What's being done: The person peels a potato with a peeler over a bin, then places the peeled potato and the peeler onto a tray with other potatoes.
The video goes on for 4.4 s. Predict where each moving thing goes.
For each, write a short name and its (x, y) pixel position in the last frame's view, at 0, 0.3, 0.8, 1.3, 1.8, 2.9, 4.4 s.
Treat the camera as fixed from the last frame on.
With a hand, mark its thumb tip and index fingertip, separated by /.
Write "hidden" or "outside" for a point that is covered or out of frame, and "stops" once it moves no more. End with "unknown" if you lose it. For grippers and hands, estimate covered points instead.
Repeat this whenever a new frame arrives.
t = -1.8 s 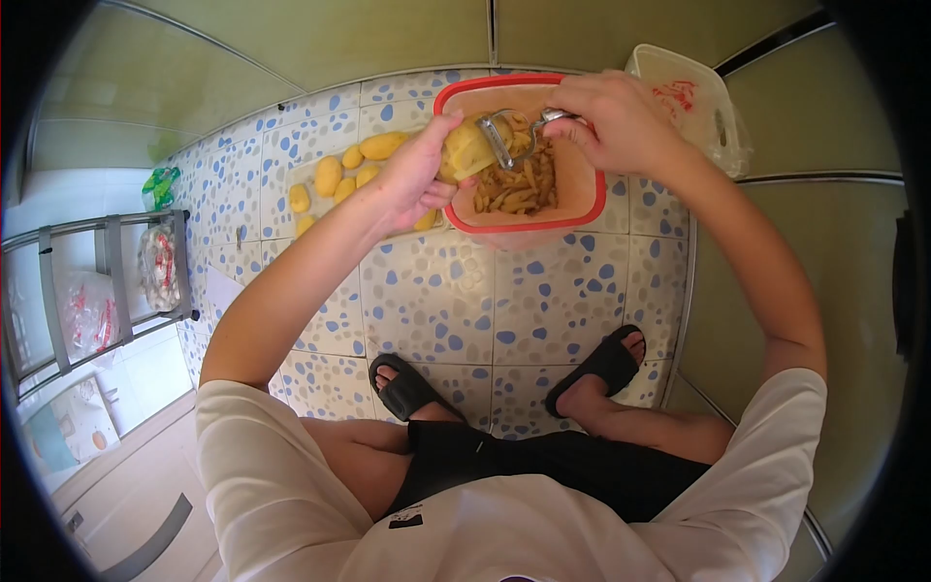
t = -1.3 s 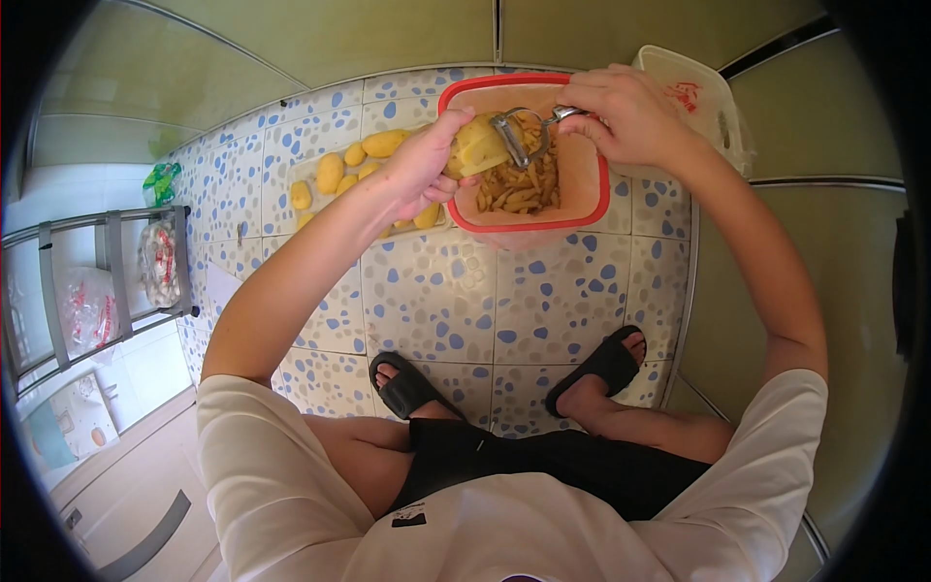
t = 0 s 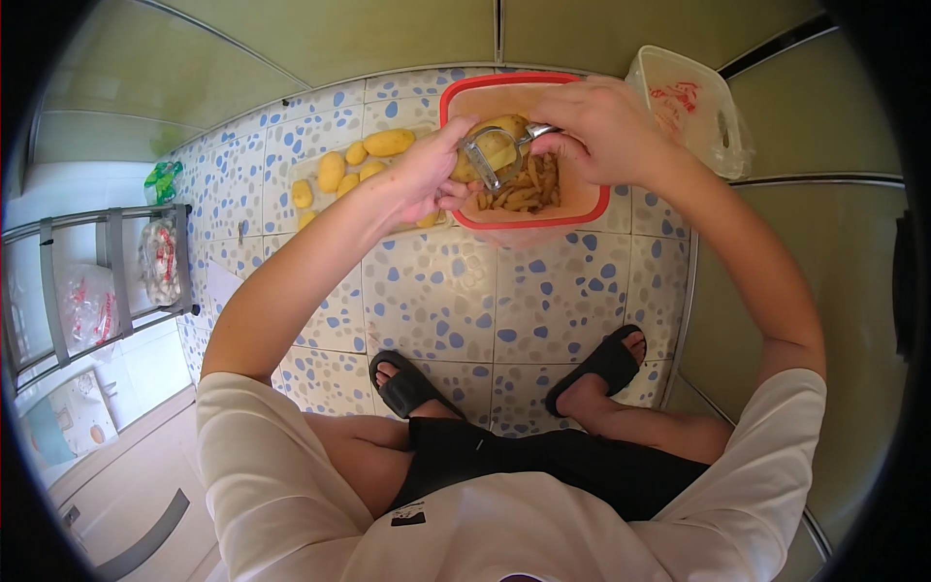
large oval potato: (486, 148) (453, 155) (474, 149) (486, 150) (454, 151) (482, 147) (485, 153)
metal Y-shaped peeler: (521, 141) (604, 87) (506, 150) (520, 147) (596, 97) (506, 155) (516, 154)
left hand: (473, 117)/(494, 149) (438, 126)/(464, 159) (462, 115)/(493, 146) (479, 116)/(500, 148) (437, 120)/(458, 149) (470, 118)/(493, 143) (473, 121)/(503, 150)
right hand: (536, 146)/(538, 123) (610, 93)/(612, 82) (524, 157)/(533, 134) (536, 155)/(541, 132) (604, 102)/(609, 91) (525, 161)/(529, 138) (532, 161)/(538, 136)

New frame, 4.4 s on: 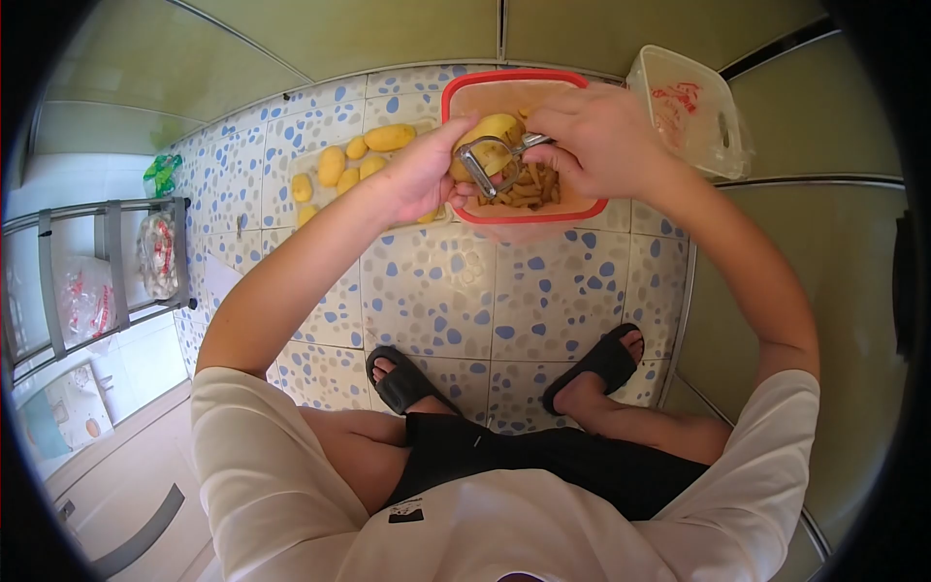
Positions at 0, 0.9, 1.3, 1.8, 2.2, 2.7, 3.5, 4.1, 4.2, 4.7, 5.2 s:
large oval potato: (486, 147) (483, 139) (488, 140) (474, 145) (489, 140) (467, 142) (484, 148) (491, 153) (481, 149) (475, 141) (470, 134)
metal Y-shaped peeler: (518, 148) (517, 153) (525, 143) (553, 124) (516, 154) (568, 117) (535, 147) (546, 143) (566, 125) (571, 121) (562, 124)
left hand: (475, 116)/(504, 145) (468, 110)/(493, 143) (468, 107)/(493, 136) (458, 114)/(478, 137) (472, 112)/(498, 126) (450, 109)/(479, 124) (464, 119)/(496, 123) (479, 113)/(500, 134) (474, 109)/(494, 132) (496, 169)/(495, 134) (489, 162)/(488, 130)
right hand: (533, 155)/(540, 131) (533, 157)/(537, 135) (540, 150)/(545, 129) (566, 133)/(568, 111) (535, 161)/(539, 136) (582, 125)/(589, 109) (557, 152)/(561, 129) (560, 150)/(563, 129) (580, 132)/(584, 113) stops

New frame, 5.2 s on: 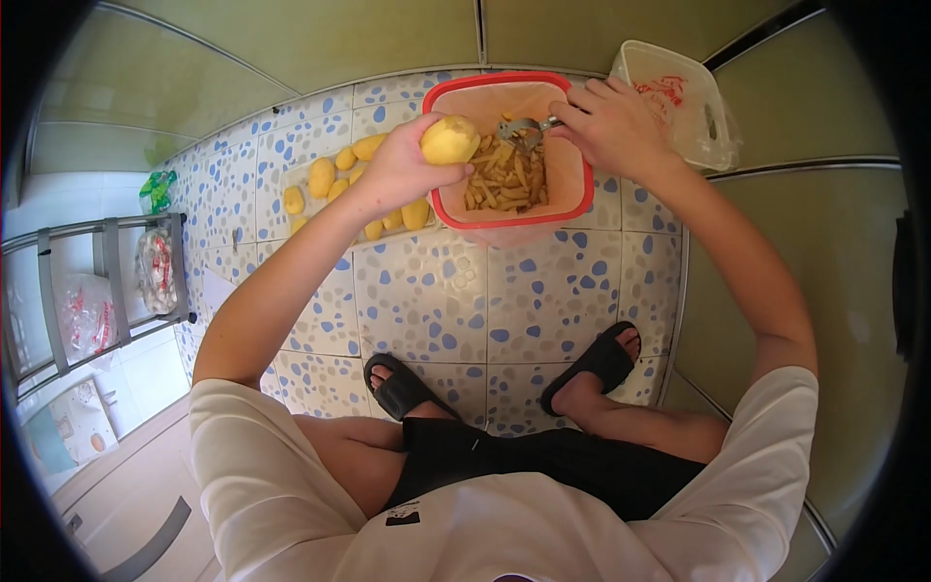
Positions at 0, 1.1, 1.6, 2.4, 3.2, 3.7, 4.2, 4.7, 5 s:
large oval potato: (449, 141) (455, 140) (458, 146) (453, 153) (463, 157) (456, 155) (455, 154) (450, 149) (468, 151)
metal Y-shaped peeler: (543, 125) (530, 122) (521, 128) (542, 120) (509, 139) (504, 137) (520, 135) (552, 122) (509, 143)
left hand: (470, 168)/(468, 136) (475, 166)/(469, 129) (471, 174)/(474, 135) (454, 174)/(462, 132) (464, 178)/(466, 137) (461, 175)/(459, 132) (456, 174)/(460, 129) (445, 170)/(450, 130) (466, 167)/(467, 127)
right hand: (559, 134)/(565, 119) (542, 128)/(541, 110) (538, 130)/(536, 111) (557, 125)/(557, 104) (526, 148)/(523, 124) (520, 142)/(519, 123) (535, 142)/(532, 120) (563, 125)/(561, 109) (523, 149)/(522, 130)

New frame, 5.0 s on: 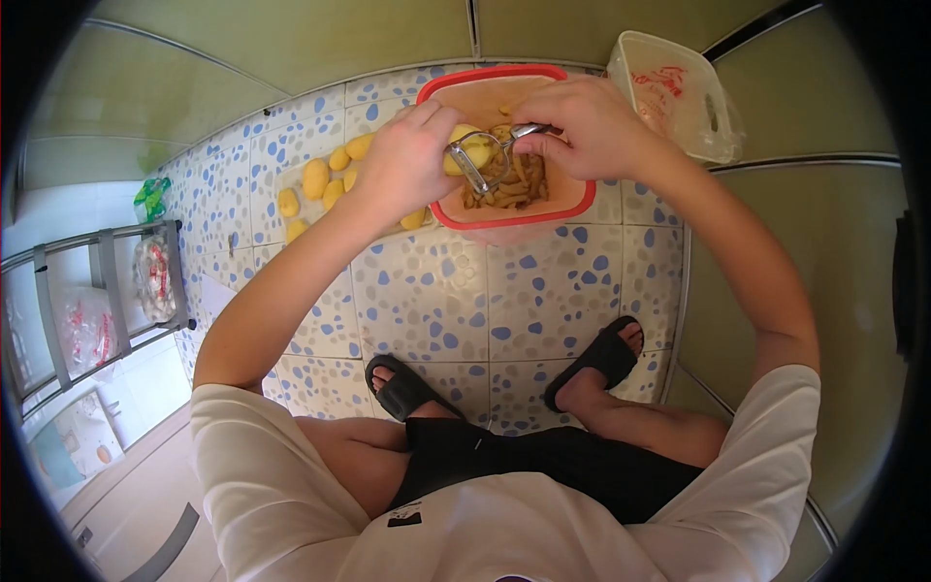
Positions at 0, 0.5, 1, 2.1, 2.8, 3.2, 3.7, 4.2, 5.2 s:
large oval potato: (464, 150) (441, 153) (447, 162) (458, 149) (459, 149) (440, 147) (457, 152) (449, 153) (455, 161)
metal Y-shaped peeler: (506, 141) (535, 124) (554, 113) (510, 138) (509, 139) (558, 115) (510, 141) (529, 133) (513, 151)
left hand: (462, 167)/(462, 125) (438, 168)/(442, 128) (441, 181)/(450, 143) (447, 170)/(455, 132) (455, 169)/(461, 127) (448, 169)/(447, 129) (466, 181)/(459, 137) (456, 171)/(459, 126) (447, 178)/(459, 138)
right hand: (522, 148)/(519, 128) (551, 131)/(549, 111) (566, 125)/(565, 104) (527, 151)/(527, 126) (527, 148)/(524, 128) (564, 128)/(566, 108) (530, 151)/(532, 128) (542, 145)/(545, 123) (531, 156)/(533, 137)

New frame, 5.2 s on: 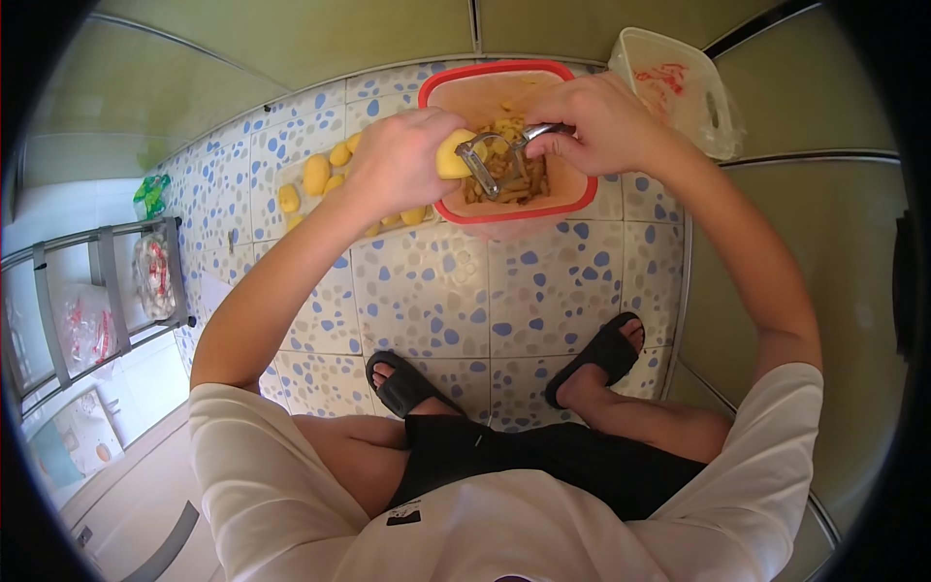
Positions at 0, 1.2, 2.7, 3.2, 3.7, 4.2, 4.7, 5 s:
large oval potato: (458, 154) (452, 137) (441, 141) (445, 142) (462, 134) (465, 142) (447, 160) (447, 145)
metal Y-shaped peeler: (516, 144) (535, 103) (541, 119) (528, 159) (529, 123) (523, 133) (573, 89) (521, 124)
left hand: (450, 171)/(462, 131) (463, 172)/(466, 134) (444, 96)/(471, 103) (445, 89)/(485, 93) (444, 101)/(475, 107) (479, 178)/(486, 148) (460, 198)/(466, 158) (470, 181)/(475, 150)
right hand: (535, 150)/(536, 131) (550, 112)/(552, 93) (557, 130)/(553, 108) (543, 172)/(503, 119) (540, 137)/(515, 81) (540, 141)/(539, 116) (577, 103)/(578, 87) (538, 133)/(537, 112)

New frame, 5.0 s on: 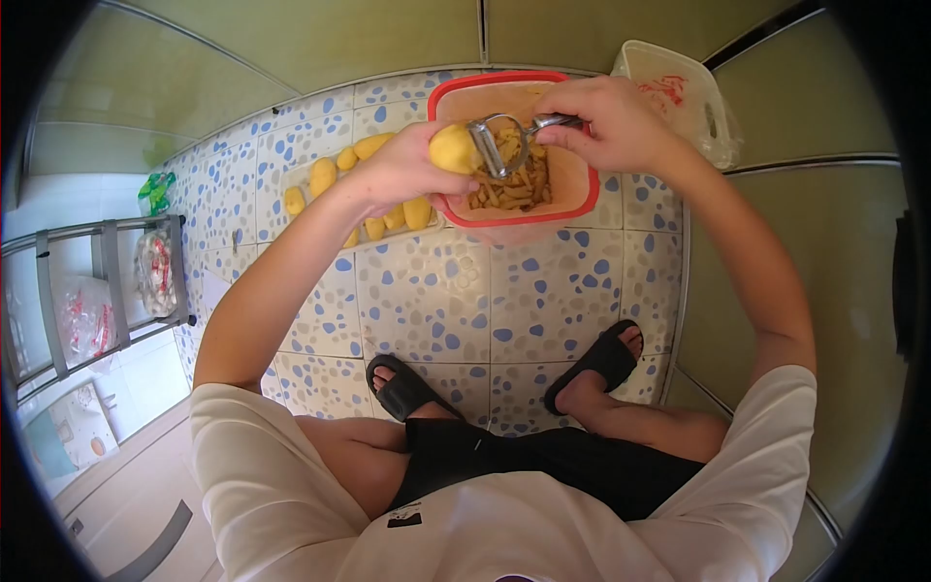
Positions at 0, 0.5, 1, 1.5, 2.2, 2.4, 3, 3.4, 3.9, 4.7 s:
metal Y-shaped peeler: (527, 131) (548, 126) (534, 117) (520, 130) (519, 143) (563, 109) (565, 110) (513, 146) (563, 110) (529, 134)
left hand: (477, 185)/(482, 155) (459, 191)/(468, 167) (466, 186)/(477, 161) (470, 176)/(480, 142) (466, 187)/(466, 141) (455, 181)/(462, 137) (454, 184)/(459, 140) (466, 186)/(471, 139) (452, 189)/(456, 140) (467, 181)/(466, 138)
right hand: (543, 139)/(542, 120) (566, 130)/(561, 111) (554, 122)/(552, 105) (533, 132)/(532, 116) (540, 150)/(531, 128) (572, 118)/(567, 100) (564, 121)/(565, 107) (529, 153)/(529, 132) (574, 119)/(573, 103) (541, 140)/(540, 122)

